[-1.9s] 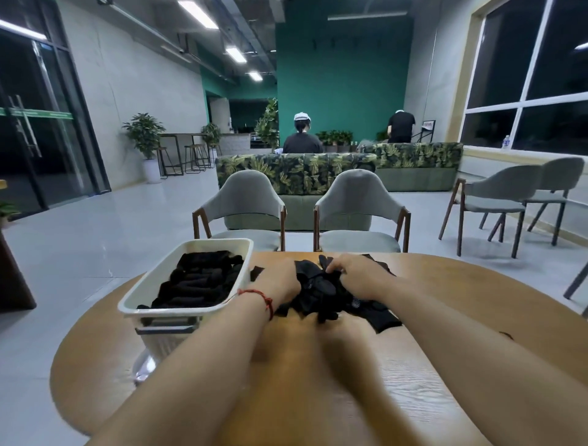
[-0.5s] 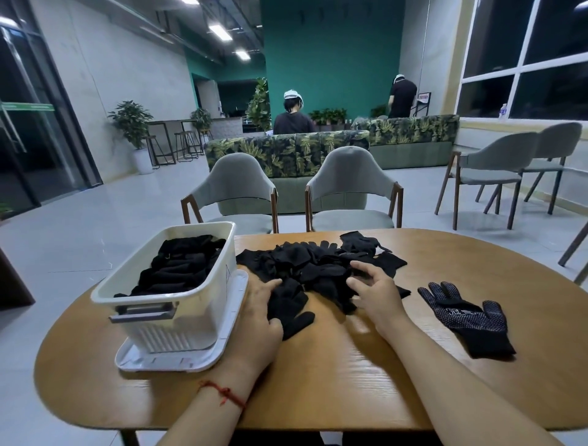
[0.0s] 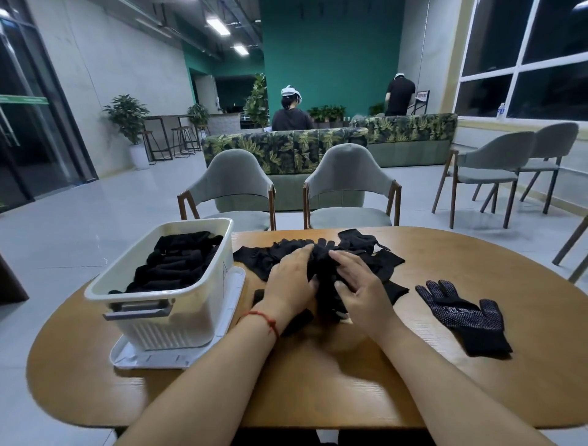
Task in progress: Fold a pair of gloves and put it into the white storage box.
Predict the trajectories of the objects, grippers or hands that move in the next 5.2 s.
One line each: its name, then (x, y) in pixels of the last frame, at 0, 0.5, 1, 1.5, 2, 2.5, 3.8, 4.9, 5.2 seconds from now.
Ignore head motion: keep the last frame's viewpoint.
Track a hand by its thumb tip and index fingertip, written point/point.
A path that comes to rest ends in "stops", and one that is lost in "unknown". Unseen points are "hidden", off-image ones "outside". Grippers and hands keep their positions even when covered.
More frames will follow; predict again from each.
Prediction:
black knit glove: (287, 317) (287, 317) (287, 317) (287, 317) (287, 317) (287, 317) (306, 347) (308, 345) (311, 340)
black knit glove: (322, 271) (284, 274) (298, 326) (303, 323) (302, 332) (300, 334) (306, 335) (308, 334) (311, 330)
left hand: (314, 274)/(311, 248) (265, 262)/(273, 276) (293, 303)/(303, 310) (288, 318)/(301, 315) (290, 312)/(305, 309) (276, 336)/(294, 313) (298, 350)/(289, 297) (298, 355)/(280, 292) (297, 353)/(287, 283)
right hand: (339, 284)/(332, 254) (327, 299)/(315, 294) (364, 283)/(368, 260) (350, 286)/(340, 279) (316, 332)/(308, 324) (310, 352)/(310, 347) (320, 355)/(319, 356) (311, 371)/(307, 355) (310, 363)/(305, 347)

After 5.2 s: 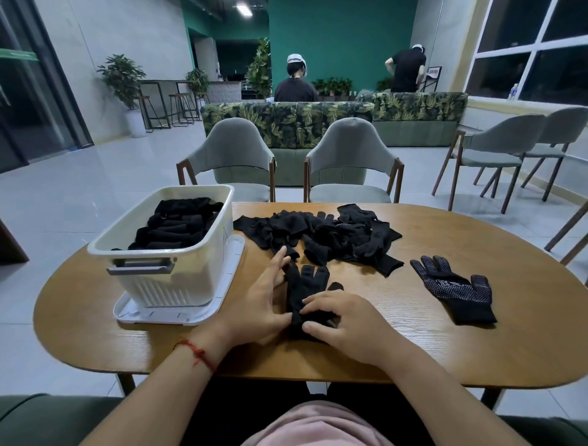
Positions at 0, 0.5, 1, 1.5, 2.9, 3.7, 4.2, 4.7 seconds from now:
left hand: (293, 315)/(286, 250) (291, 303)/(287, 274) (281, 297)/(286, 267) (303, 316)/(289, 270) (278, 325)/(306, 304) (303, 308)/(312, 299) (305, 289)/(292, 274) (302, 290)/(298, 284)
right hand: (305, 324)/(301, 309) (333, 284)/(327, 293) (314, 300)/(303, 312) (297, 306)/(289, 282) (323, 332)/(324, 329) (325, 313)/(319, 305) (316, 288)/(332, 297) (323, 292)/(318, 272)

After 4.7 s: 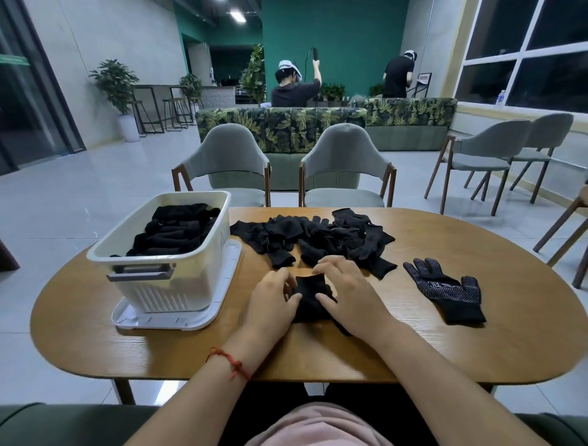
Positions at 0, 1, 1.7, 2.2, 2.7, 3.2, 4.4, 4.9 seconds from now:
black knit glove: (311, 300) (313, 297) (313, 303) (310, 292) (305, 295) (304, 297) (168, 207) (172, 215)
black knit glove: (311, 296) (314, 292) (313, 299) (310, 288) (305, 292) (304, 295) (168, 205) (172, 213)
left hand: (299, 294)/(295, 288) (297, 269)/(300, 266) (309, 290)/(312, 280) (301, 288)/(305, 272) (293, 292)/(302, 279) (287, 295)/(296, 291) (146, 209)/(144, 198) (153, 209)/(159, 214)
right hand: (319, 295)/(315, 275) (317, 286)/(316, 279) (324, 278)/(316, 278) (322, 286)/(317, 273) (331, 291)/(323, 286) (341, 286)/(321, 291) (184, 203)/(186, 194) (196, 210)/(188, 208)

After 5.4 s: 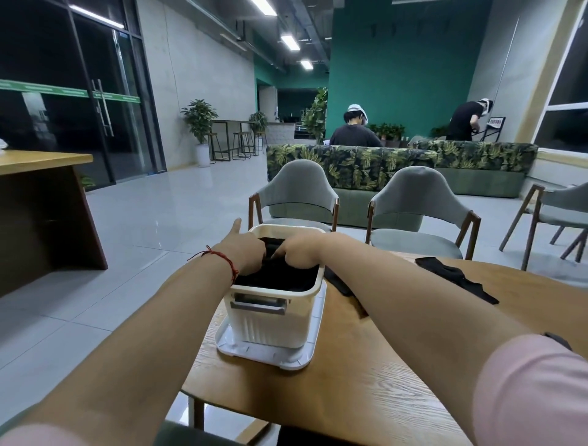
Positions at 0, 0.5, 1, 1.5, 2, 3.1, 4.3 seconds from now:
black knit glove: (272, 248) (290, 245) stops
black knit glove: (272, 246) (290, 244) stops
black knit glove: hidden hidden (377, 301) (369, 311) (374, 312) (421, 337) (404, 349)
left hand: (255, 261)/(255, 266) (280, 229)/(287, 239) (382, 294)/(379, 294) (385, 321)/(366, 300) (388, 329)/(378, 305) (412, 351)/(409, 318) (405, 312)/(391, 287)
right hand: (291, 258)/(273, 264) (347, 230)/(317, 238) (416, 295)/(402, 286) (416, 321)/(409, 310) (477, 294)/(450, 285) (488, 299)/(468, 285) (469, 309)/(463, 276)

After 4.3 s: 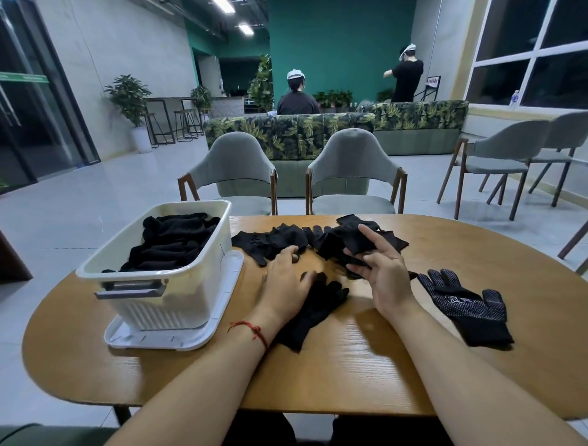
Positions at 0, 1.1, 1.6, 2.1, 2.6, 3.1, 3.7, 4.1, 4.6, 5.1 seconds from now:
black knit glove: (312, 308) (306, 312) (296, 314) (296, 310) (294, 311) (292, 313) (299, 314) (300, 311) stops
black knit glove: hidden (299, 231) (294, 295) (295, 294) (295, 292) (296, 297) (296, 302) stops
left hand: (311, 273)/(299, 250) (309, 287)/(309, 271) (292, 317)/(286, 306) (294, 317)/(260, 270) (291, 313)/(269, 280) (277, 314)/(275, 282) (295, 324)/(285, 320) (294, 322)/(288, 319) (296, 333)/(299, 328) (294, 331)/(297, 329)
right hand: (367, 259)/(360, 229) (311, 211)/(318, 214) (300, 306)/(297, 295) (303, 310)/(291, 293) (301, 313)/(290, 297) (287, 323)/(290, 303) (292, 300)/(280, 284) (308, 268)/(301, 260) (326, 274)/(318, 270) (317, 273)/(318, 270)

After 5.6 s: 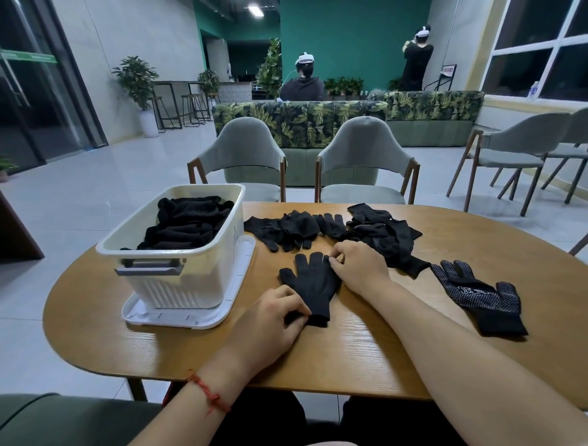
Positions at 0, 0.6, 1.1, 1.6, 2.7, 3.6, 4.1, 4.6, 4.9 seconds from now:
black knit glove: (312, 294) (312, 293) (308, 295) (313, 290) (312, 286) (316, 287) (318, 289) (329, 291) (329, 295)
black knit glove: (311, 287) (311, 286) (306, 288) (313, 283) (312, 281) (316, 283) (318, 285) (328, 285) (328, 290)
left hand: (308, 317)/(310, 316) (307, 317)/(308, 316) (309, 318)/(309, 314) (302, 297)/(309, 288) (307, 291)/(313, 277) (298, 287)/(309, 283) (309, 289)/(311, 284) (289, 247)/(323, 273) (301, 264)/(323, 276)
right hand: (333, 254)/(333, 257) (333, 250)/(335, 255) (311, 286)/(304, 266) (316, 323)/(323, 315) (326, 290)/(326, 290) (333, 282)/(320, 282) (322, 297)/(318, 285) (333, 272)/(329, 271) (331, 277)/(326, 274)

